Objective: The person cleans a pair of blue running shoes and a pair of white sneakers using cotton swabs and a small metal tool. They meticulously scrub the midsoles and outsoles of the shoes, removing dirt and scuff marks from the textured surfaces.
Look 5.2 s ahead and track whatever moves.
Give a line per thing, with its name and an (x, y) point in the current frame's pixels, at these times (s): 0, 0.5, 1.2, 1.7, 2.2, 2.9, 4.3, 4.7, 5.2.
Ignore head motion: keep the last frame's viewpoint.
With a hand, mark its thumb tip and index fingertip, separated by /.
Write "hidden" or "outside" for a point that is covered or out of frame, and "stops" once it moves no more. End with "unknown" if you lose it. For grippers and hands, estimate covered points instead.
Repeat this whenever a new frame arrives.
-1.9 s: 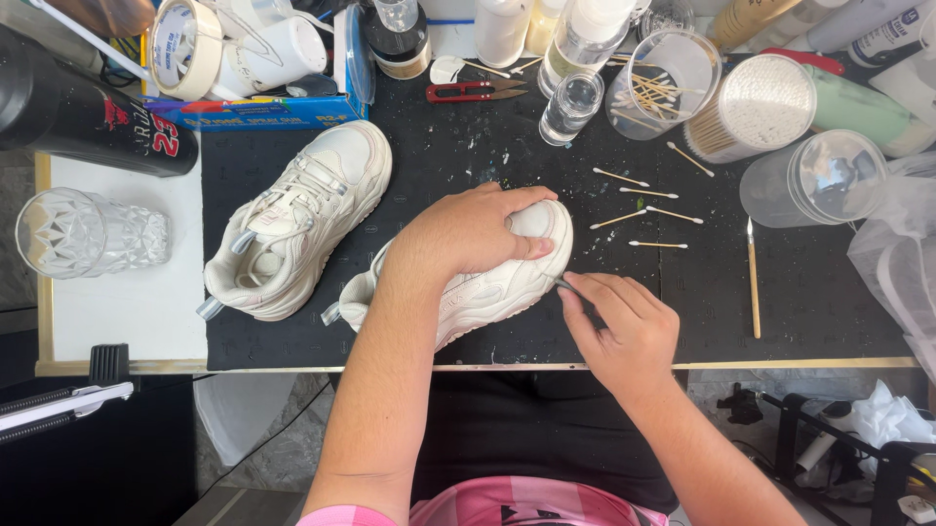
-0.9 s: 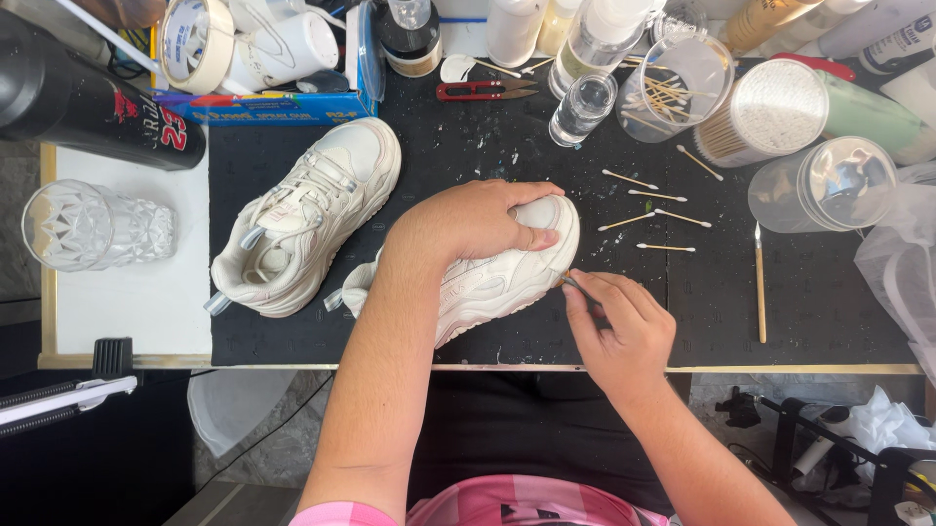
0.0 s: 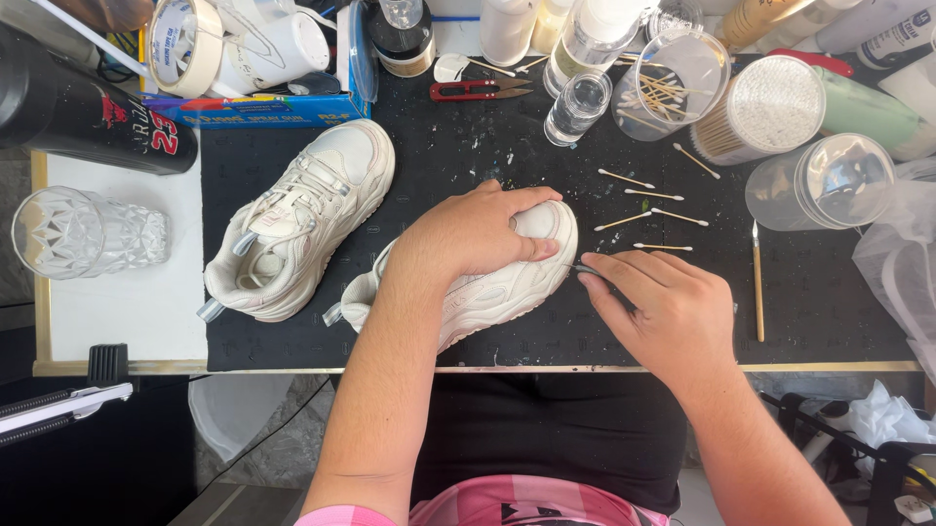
slim grey metal scraping tool: (632, 289) (630, 288) (639, 278) (616, 278) (601, 280) (605, 269) (605, 283) stops
left hand: (555, 253)/(553, 194) (555, 255)/(554, 195) (559, 253)/(554, 189) (538, 241)/(526, 176) (538, 242)/(530, 180) stops
right hand: (587, 275)/(589, 258) (578, 276)/(584, 264) (661, 261)/(652, 234) (629, 264)/(634, 239) (562, 259)/(560, 246) (561, 247)/(559, 237) (552, 266)/(550, 257) stops

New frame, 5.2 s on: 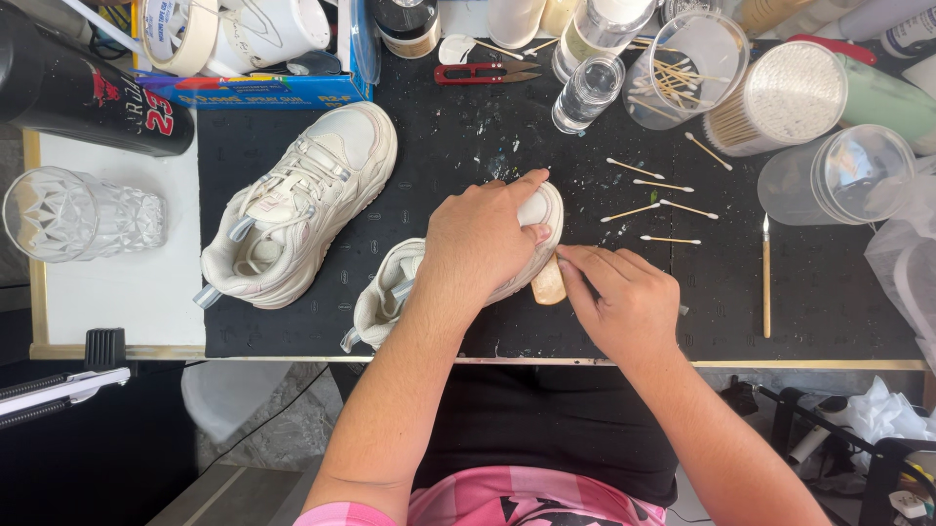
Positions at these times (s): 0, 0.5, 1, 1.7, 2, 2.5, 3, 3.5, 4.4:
slim grey metal scraping tool: (619, 281) (616, 286) (605, 284) (604, 293) (602, 292) (601, 293) (599, 292) (597, 293) (600, 284)

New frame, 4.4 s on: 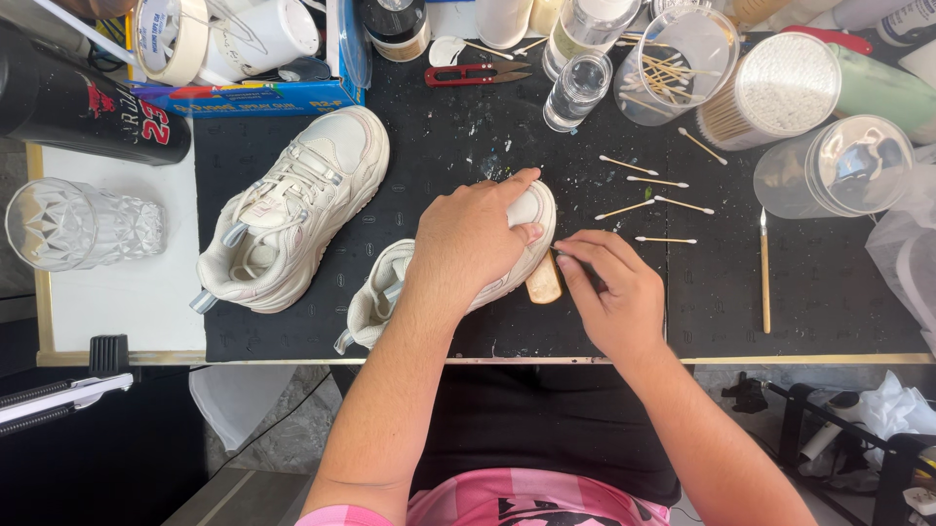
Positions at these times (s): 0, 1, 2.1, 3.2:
white sneaker: (453, 267) (453, 268) (447, 283) (449, 292)
slim grey metal scraping tool: (595, 281) (591, 283) (635, 279) (622, 283)
left hand: (538, 232)/(535, 171) (540, 233)/(534, 173) (533, 298)/(543, 194) (547, 245)/(538, 210)
right hand: (561, 261)/(558, 247) (558, 257)/(557, 246) (603, 270)/(604, 256) (574, 266)/(572, 256)

